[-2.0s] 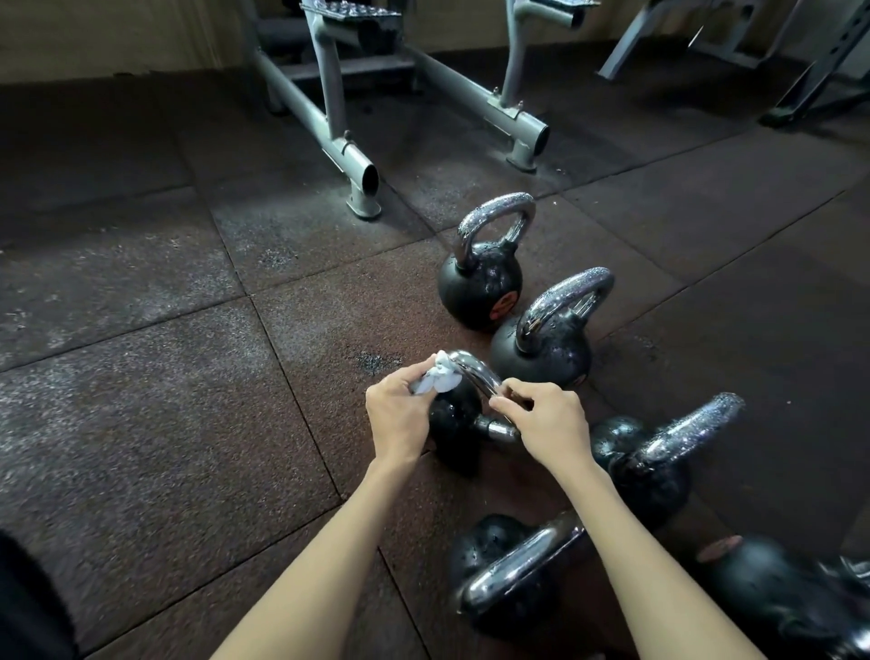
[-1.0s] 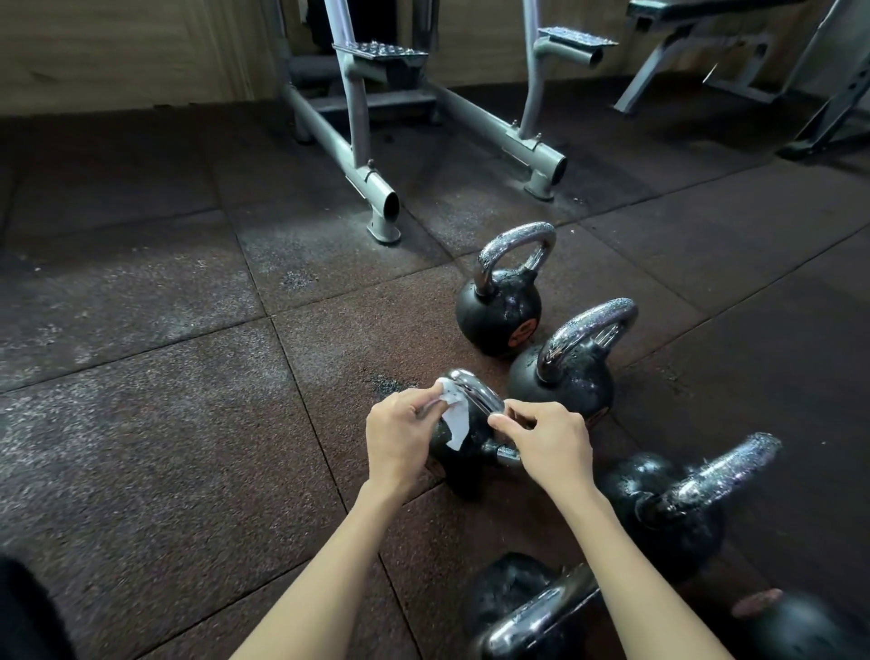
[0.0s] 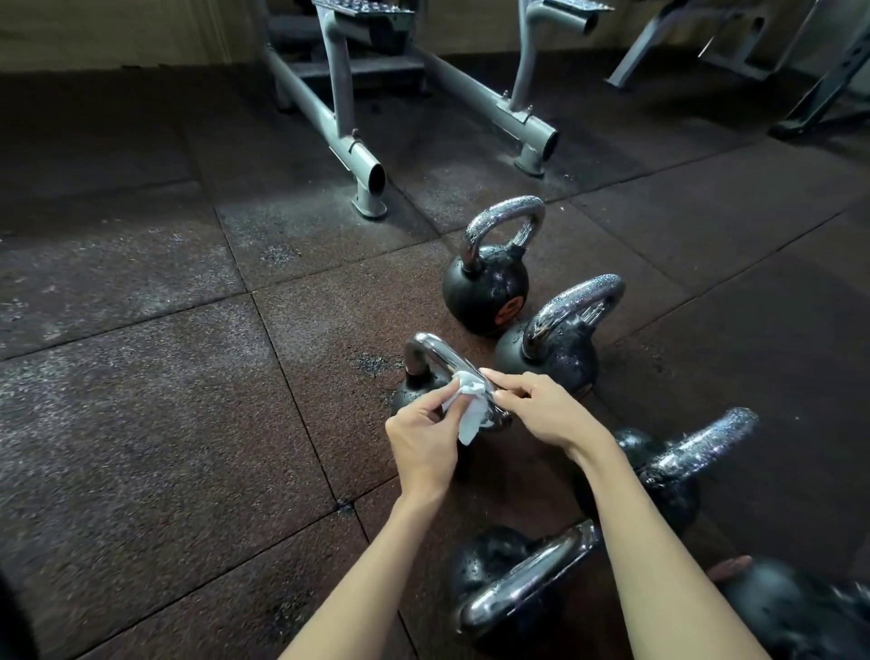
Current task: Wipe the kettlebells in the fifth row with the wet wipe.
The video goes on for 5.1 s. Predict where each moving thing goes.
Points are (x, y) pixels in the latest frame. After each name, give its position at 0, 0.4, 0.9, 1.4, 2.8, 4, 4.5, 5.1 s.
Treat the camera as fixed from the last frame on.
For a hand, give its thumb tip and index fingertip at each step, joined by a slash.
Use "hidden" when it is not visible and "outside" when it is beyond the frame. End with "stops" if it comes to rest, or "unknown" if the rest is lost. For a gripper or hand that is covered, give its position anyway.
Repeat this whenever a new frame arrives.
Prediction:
white wet wipe: (470, 404) (467, 408) (469, 415) (442, 390) (537, 401) (371, 362) (365, 363) (364, 378)
small black kettlebell with chrome handle: (438, 391) (427, 384) (426, 383) (435, 389) (443, 397) (392, 406) (390, 407) (386, 412)
left hand: (469, 394)/(458, 380) (466, 399)/(456, 383) (461, 423)/(460, 404) (420, 381)/(420, 378) (456, 374)/(447, 378) (392, 416)/(384, 392) (383, 422)/(377, 397) (374, 423)/(370, 399)
right hand: (495, 395)/(480, 371) (483, 392)/(471, 367) (482, 389)/(471, 365) (477, 395)/(482, 354) (543, 401)/(544, 383) (378, 372)/(368, 361) (369, 373)/(362, 359) (367, 385)/(357, 371)

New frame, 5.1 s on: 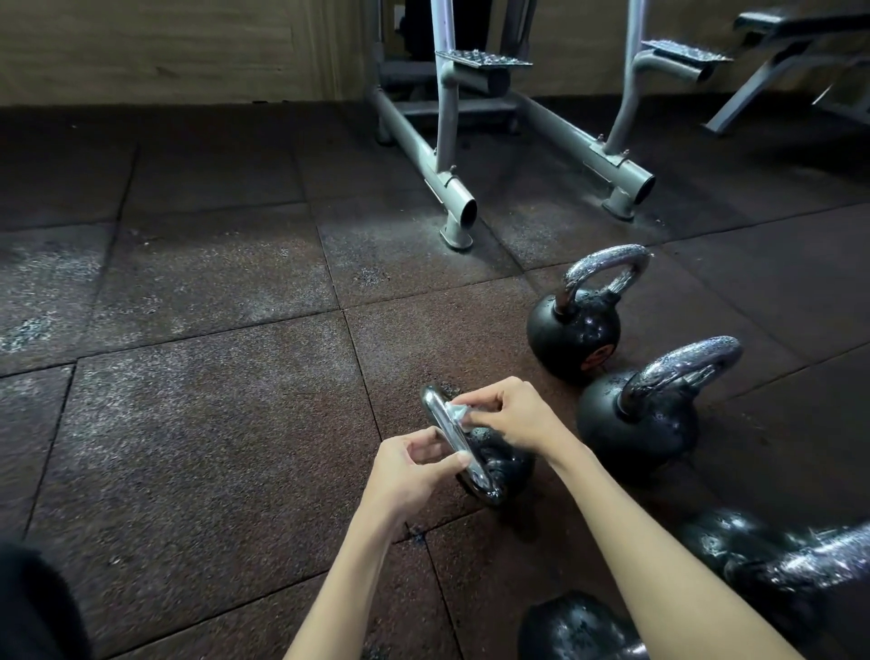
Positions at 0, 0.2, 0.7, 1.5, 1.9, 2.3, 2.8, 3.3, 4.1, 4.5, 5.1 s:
white wet wipe: (458, 412) (449, 403) (479, 469) (491, 478) (444, 413) (432, 394) (445, 417) (434, 462) (462, 476) (465, 499) (557, 428)
small black kettlebell with chrome handle: (483, 452) (485, 448) (473, 445) (475, 445) (459, 450) (459, 450) (466, 450) (470, 451) (473, 448) (478, 453) (516, 450)
left hand: (470, 461)/(468, 435) (468, 465)/(466, 439) (458, 459)/(446, 429) (453, 455)/(442, 431) (449, 464)/(448, 443) (451, 463)/(448, 445) (457, 455)/(458, 441) (449, 455)/(451, 439) (453, 459)/(452, 450) (468, 457)/(460, 446) (528, 434)/(508, 394)
right hand: (461, 419)/(453, 404) (456, 409)/(448, 394) (485, 466)/(474, 449) (503, 480)/(488, 462) (446, 417)/(446, 404) (438, 398)/(437, 387) (445, 433)/(441, 422) (449, 441)/(442, 430) (477, 472)/(465, 463) (483, 476)/(463, 470) (566, 433)/(564, 417)

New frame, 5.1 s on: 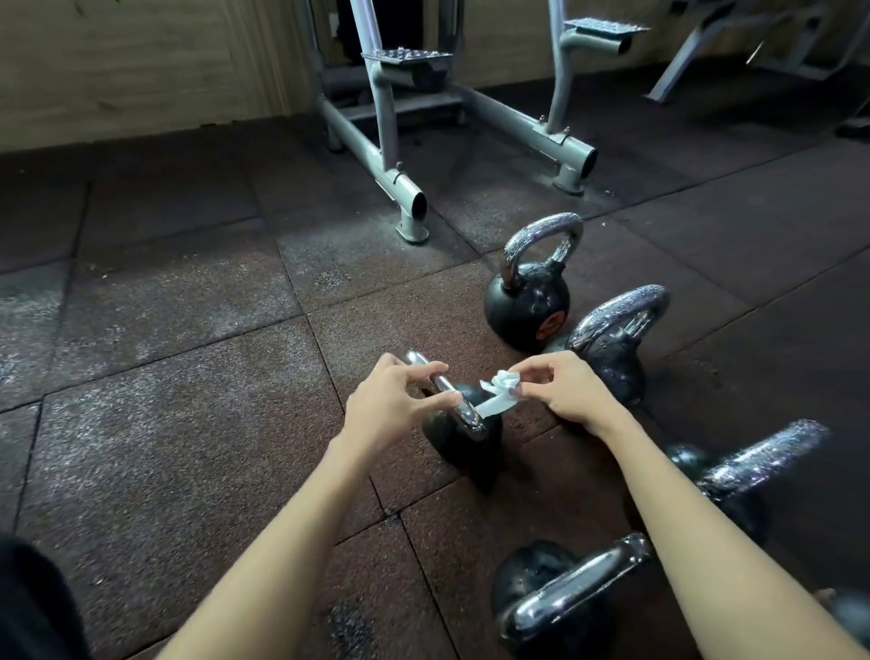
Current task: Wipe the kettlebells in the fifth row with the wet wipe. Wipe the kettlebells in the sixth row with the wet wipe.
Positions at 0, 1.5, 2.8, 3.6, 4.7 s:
white wet wipe: (500, 391) (539, 373) (557, 366) (570, 344) hidden
left hand: (465, 398)/(449, 366) (442, 396)/(434, 350) (429, 402)/(407, 399) (475, 400)/(476, 343) outside
right hand: (509, 394)/(505, 380) (551, 370)/(552, 355) (570, 364)/(573, 347) (587, 342)/(592, 323) unknown

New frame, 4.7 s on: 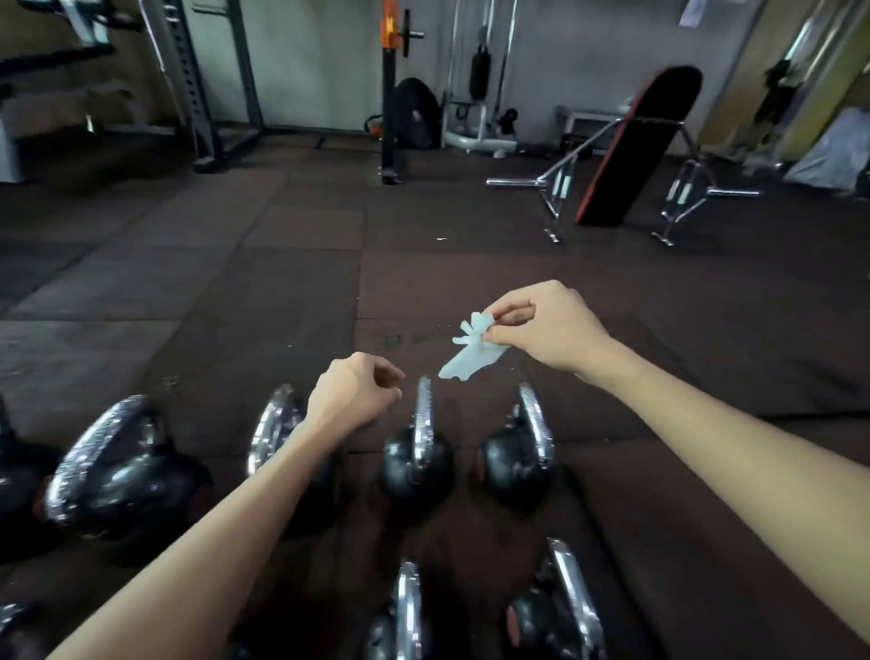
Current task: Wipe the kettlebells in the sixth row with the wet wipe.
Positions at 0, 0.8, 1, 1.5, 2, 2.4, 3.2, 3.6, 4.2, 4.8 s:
white wet wipe: (474, 347) (558, 403) (541, 418) (537, 415) (532, 407) (535, 396) (531, 418) (524, 420) (542, 389) (553, 385)
small black kettlebell with chrome handle: (518, 452) (594, 446) (581, 446) (547, 433) (553, 435) (567, 428) (575, 438) (557, 451) (562, 436) (569, 440)
left hand: (395, 390)/(401, 378) (564, 451)/(551, 443) (563, 450)/(535, 431) (564, 449)/(533, 435) (563, 451)/(534, 439) (560, 421)/(534, 418) (560, 466)/(550, 431) (551, 478)/(520, 457) (548, 423)/(524, 411) (572, 401)/(543, 369)
right hand: (489, 340)/(481, 325) (568, 396)/(562, 385) (538, 405)/(528, 395) (532, 407)/(522, 398) (531, 404)/(521, 398) (542, 397)/(535, 387) (532, 412)/(527, 404) (525, 415)/(522, 406) (547, 385)/(542, 375) (558, 391)/(549, 386)

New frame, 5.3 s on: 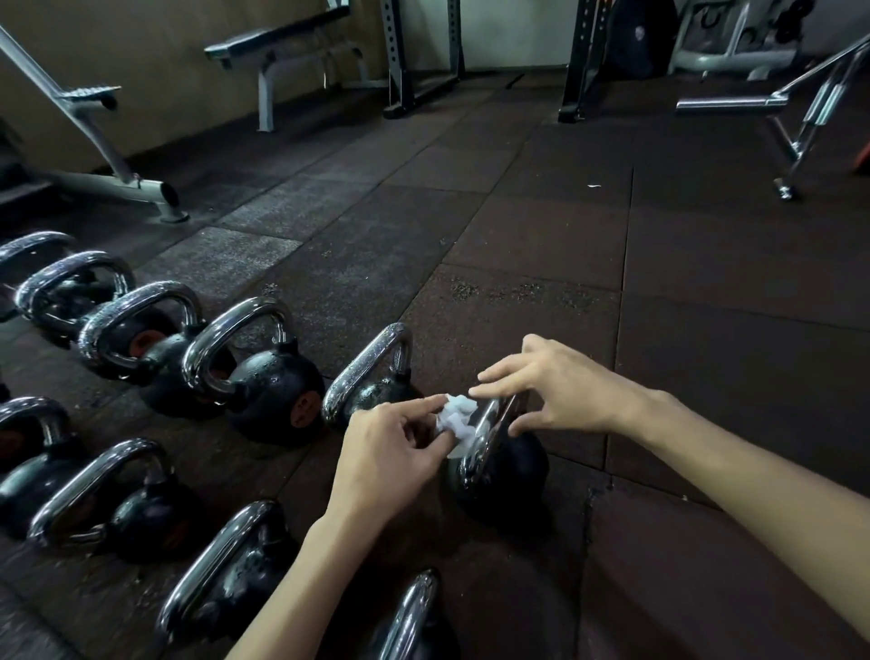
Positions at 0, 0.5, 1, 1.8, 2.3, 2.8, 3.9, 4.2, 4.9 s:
white wet wipe: (457, 419) (467, 436) (486, 424) (475, 440) (489, 438) (469, 413) (562, 381) (538, 399) (534, 393)
small black kettlebell with chrome handle: (495, 456) (500, 457) (498, 454) (504, 446) (506, 440) (504, 444) stops
left hand: (461, 429)/(456, 395) (480, 435)/(481, 413) (503, 420)/(502, 405) (475, 447)/(474, 414) (494, 439)/(479, 420) (478, 416)/(459, 397) (531, 381)/(515, 353) (522, 397)/(522, 362) (525, 383)/(519, 360)
right hand: (507, 436)/(471, 397) (494, 420)/(489, 410) (506, 412)/(483, 399) (522, 378)/(509, 373) (526, 374)/(510, 366) (518, 381)/(504, 372) (562, 387)/(567, 370) (536, 405)/(540, 388) (532, 394)/(541, 384)

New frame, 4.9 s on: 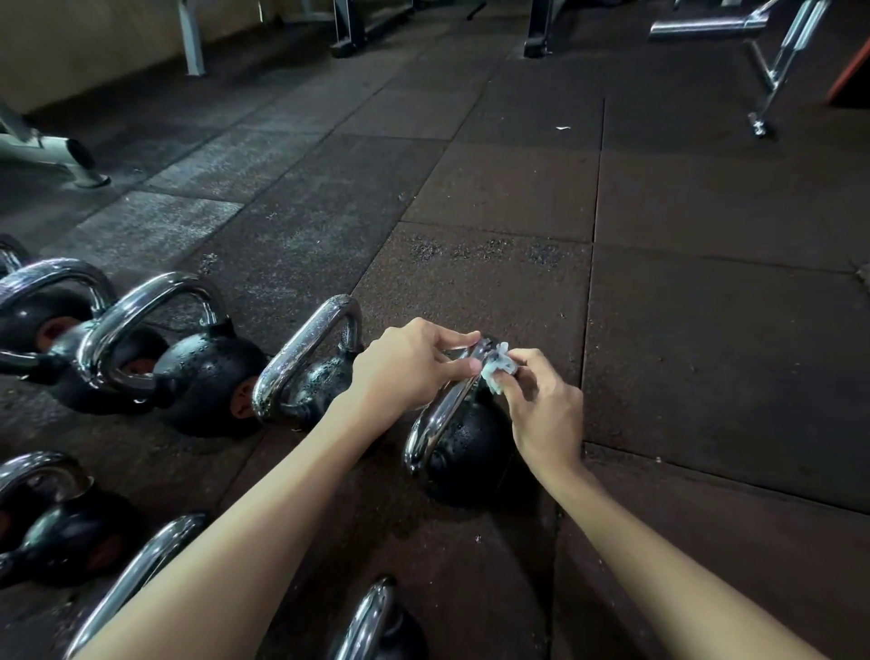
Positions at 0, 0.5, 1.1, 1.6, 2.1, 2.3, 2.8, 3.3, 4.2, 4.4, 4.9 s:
white wet wipe: (498, 366) (492, 369) (471, 389) (446, 429) (430, 467) (436, 473) (459, 461) (440, 366) (416, 372) (445, 384) (518, 407)
small black kettlebell with chrome handle: (462, 433) (462, 434) (461, 433) (458, 433) (460, 430) (461, 430) (457, 432) (445, 454) (459, 446) (466, 467) (488, 481)
left hand: (486, 358)/(479, 331) (470, 385)/(479, 340) (470, 386)/(479, 341) (466, 377)/(476, 338) (469, 379)/(477, 337) (468, 378)/(475, 337) (467, 383)/(475, 350) (455, 380)/(457, 365) (422, 383)/(419, 356) (449, 397)/(448, 372) (510, 412)/(520, 392)
right hand: (495, 367)/(506, 355) (492, 375)/(500, 367) (478, 400)/(481, 379) (453, 444)/(453, 422) (433, 485)/(440, 461) (439, 493)/(446, 465) (453, 479)/(464, 441) (439, 380)/(450, 364) (461, 407)/(469, 411) (485, 452)/(491, 437) (521, 474)/(520, 456)

